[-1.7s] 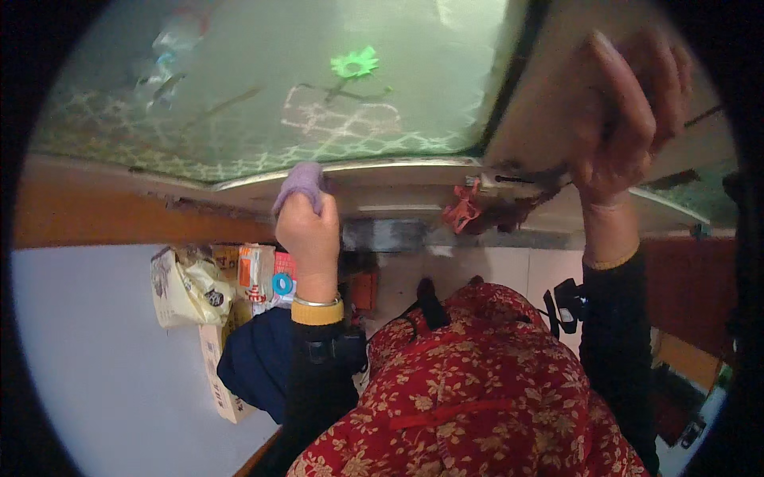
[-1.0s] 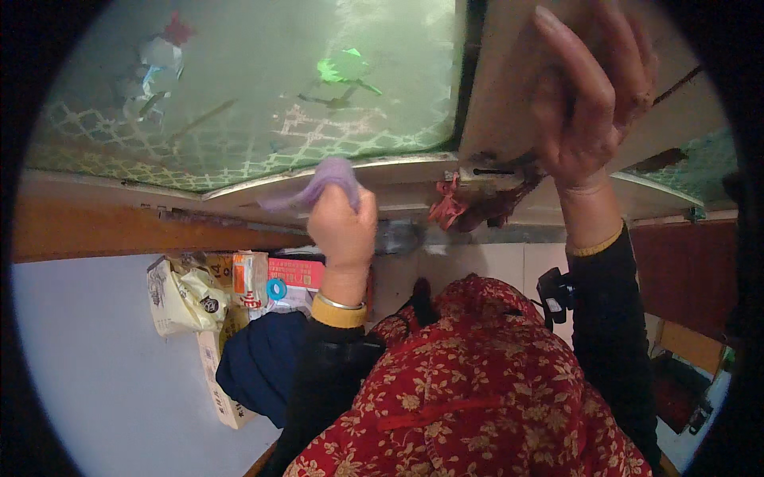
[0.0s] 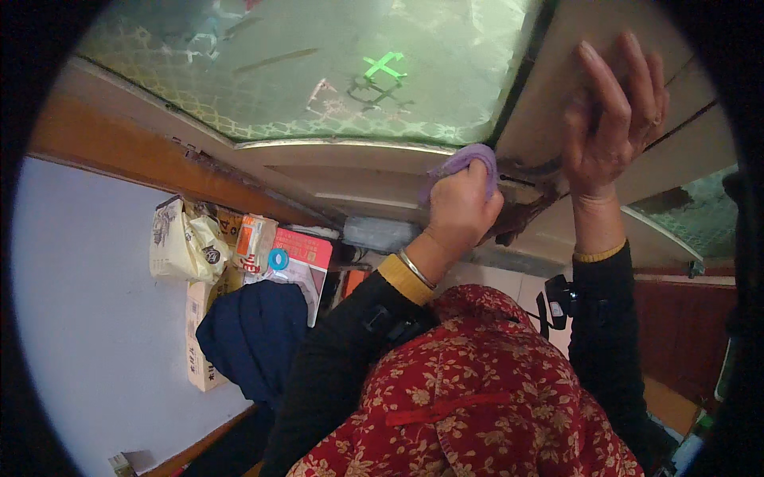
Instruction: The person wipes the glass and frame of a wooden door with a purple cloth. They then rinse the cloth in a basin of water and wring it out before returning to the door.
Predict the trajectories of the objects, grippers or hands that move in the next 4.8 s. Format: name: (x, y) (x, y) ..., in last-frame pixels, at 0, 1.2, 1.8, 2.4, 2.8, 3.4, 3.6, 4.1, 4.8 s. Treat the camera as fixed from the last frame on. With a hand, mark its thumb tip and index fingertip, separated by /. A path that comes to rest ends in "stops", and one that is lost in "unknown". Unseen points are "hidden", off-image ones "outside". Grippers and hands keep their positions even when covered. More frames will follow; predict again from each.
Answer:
purple cloth: (468, 165) (412, 224) (338, 170) (433, 166) (446, 160) (441, 161) (447, 159) (319, 151) (449, 161)
left hand: (494, 190)/(481, 170) (396, 212)/(411, 193) (373, 177)/(360, 163) (463, 192)/(458, 182) (471, 191)/(476, 176) (473, 194)/(476, 180) (468, 191)/(467, 179) (338, 169)/(331, 164) (464, 186)/(465, 176)
right hand: (576, 87)/(587, 44) (582, 90)/(586, 48) (586, 97)/(586, 54) (586, 102)/(586, 67) (577, 94)/(584, 60) (579, 106)/(581, 60) (572, 119)/(582, 62) (584, 107)/(586, 66) (580, 106)/(588, 65)

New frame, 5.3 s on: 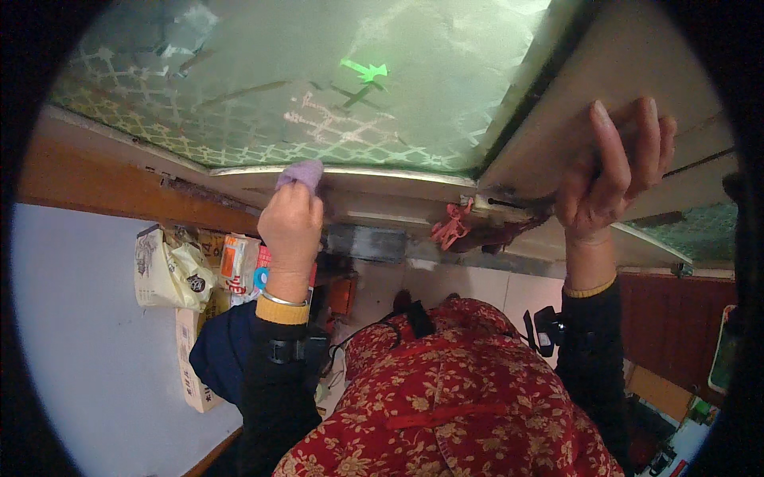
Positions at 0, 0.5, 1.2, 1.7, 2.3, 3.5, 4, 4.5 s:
purple cloth: (301, 175) (398, 179) (364, 245) (347, 254) (315, 196) (354, 202) (431, 184) (379, 185)
left hand: (314, 196)/(307, 193) (412, 193)/(405, 170) (318, 227)/(351, 206) (321, 241)/(338, 213) (315, 196)/(311, 184) (316, 192)/(315, 166) (429, 208)/(431, 175) (393, 200)/(379, 168)
right hand: (591, 155)/(600, 107) (581, 162)/(589, 104) (585, 158)/(593, 106) (592, 147)/(604, 106) (594, 146)/(600, 107) (592, 167)/(603, 121) (587, 159)/(593, 112) (576, 160)/(579, 109)

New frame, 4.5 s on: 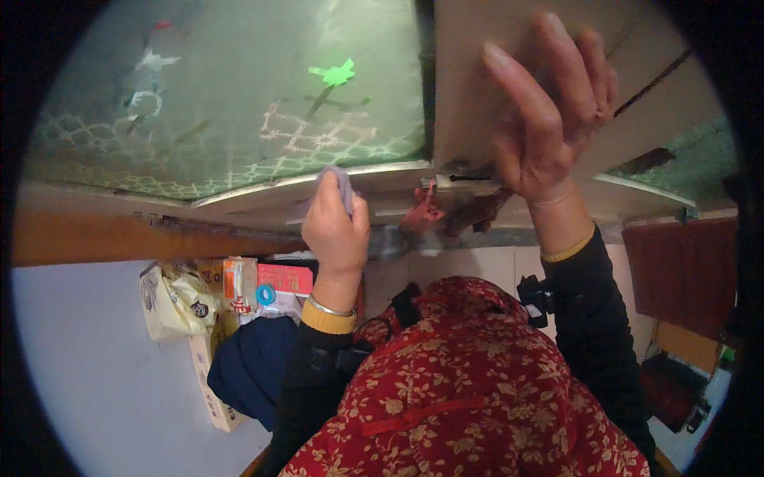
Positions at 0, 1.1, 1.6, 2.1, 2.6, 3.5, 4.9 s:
purple cloth: (339, 185) (393, 186) (406, 208) (321, 233) (282, 270) (267, 265) (216, 192)
left hand: (357, 196)/(336, 169) (398, 198)/(389, 162) (375, 200)/(384, 164) (292, 236)/(296, 213) (248, 262)/(263, 241) (244, 269)/(248, 243) (238, 201)/(224, 198)
right hand: (508, 109)/(488, 51) (451, 105)/(438, 76) (461, 100)/(437, 61) (526, 110)/(497, 63) (528, 117)/(520, 57) (519, 121)/(524, 57) (533, 119)/(540, 63)

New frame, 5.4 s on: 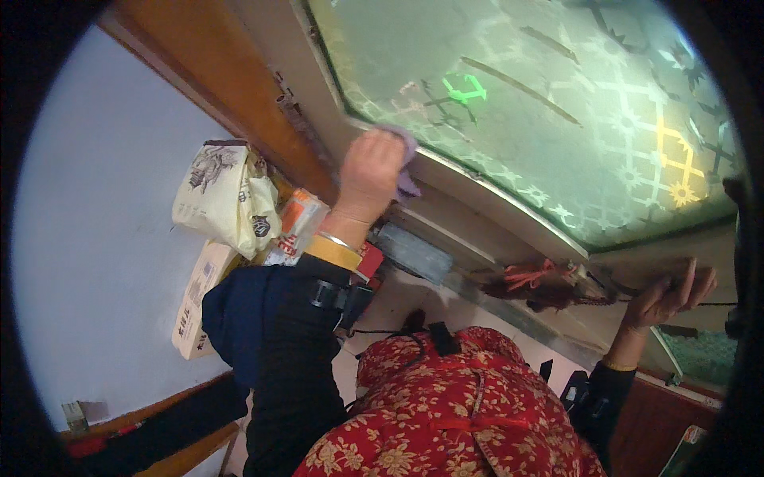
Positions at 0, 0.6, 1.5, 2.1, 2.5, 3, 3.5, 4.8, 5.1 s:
purple cloth: (402, 150) (379, 122) (368, 154) (473, 180) (419, 166) (457, 168) (390, 147) (408, 210) (397, 213)
left hand: (399, 158)/(400, 144) (384, 144)/(382, 134) (355, 131)/(356, 122) (469, 199)/(475, 184) (409, 164)/(414, 154) (455, 190)/(461, 178) (382, 146)/(385, 137) (382, 183)/(401, 170) (375, 195)/(389, 176)

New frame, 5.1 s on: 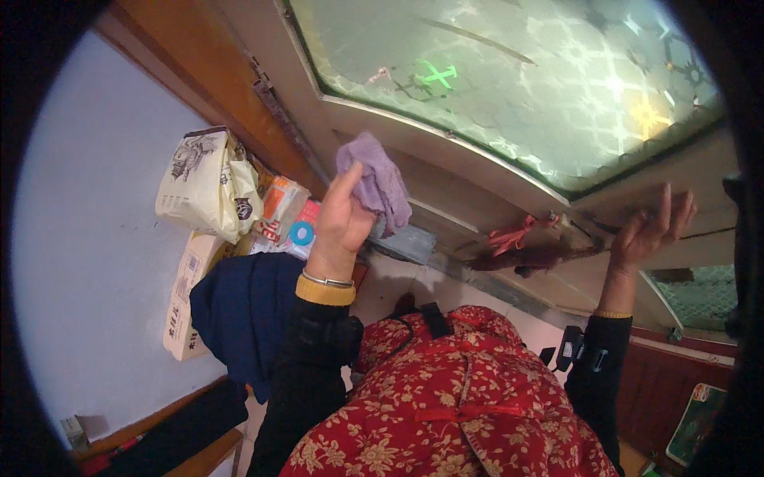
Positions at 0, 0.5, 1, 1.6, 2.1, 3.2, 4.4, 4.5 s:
purple cloth: (376, 180) (373, 178) (334, 113) (418, 136) (355, 111) (323, 108) (331, 150) (347, 161)
left hand: (353, 164)/(366, 146) (358, 165)/(356, 152) (346, 118)/(339, 108) (428, 153)/(431, 137) (367, 129)/(364, 121) (325, 117)/(321, 111) (321, 134)/(328, 128) (334, 143)/(341, 135)
right hand: (648, 209)/(666, 183) (648, 208)/(668, 183) (647, 211)/(669, 188) (647, 216)/(668, 192) (646, 215)/(667, 192) (643, 211)/(666, 190) (628, 208)/(648, 179) (623, 206)/(650, 179)

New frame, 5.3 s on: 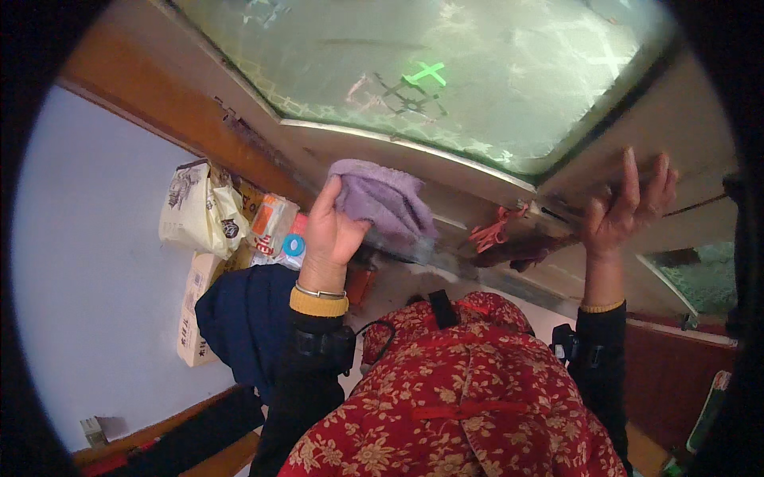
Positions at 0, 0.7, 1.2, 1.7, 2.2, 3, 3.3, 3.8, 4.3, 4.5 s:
purple cloth: (382, 203) (378, 211) (379, 213) (361, 191) (391, 163) (467, 186) (372, 160) (422, 179) (490, 196) (428, 179)
left hand: (330, 176)/(358, 163) (357, 199)/(372, 184) (350, 201)/(372, 186) (343, 178)/(344, 168) (410, 166)/(411, 152) (479, 197)/(478, 181) (403, 165)/(400, 153) (424, 173)/(423, 158) (497, 209)/(502, 189) (438, 181)/(439, 162)

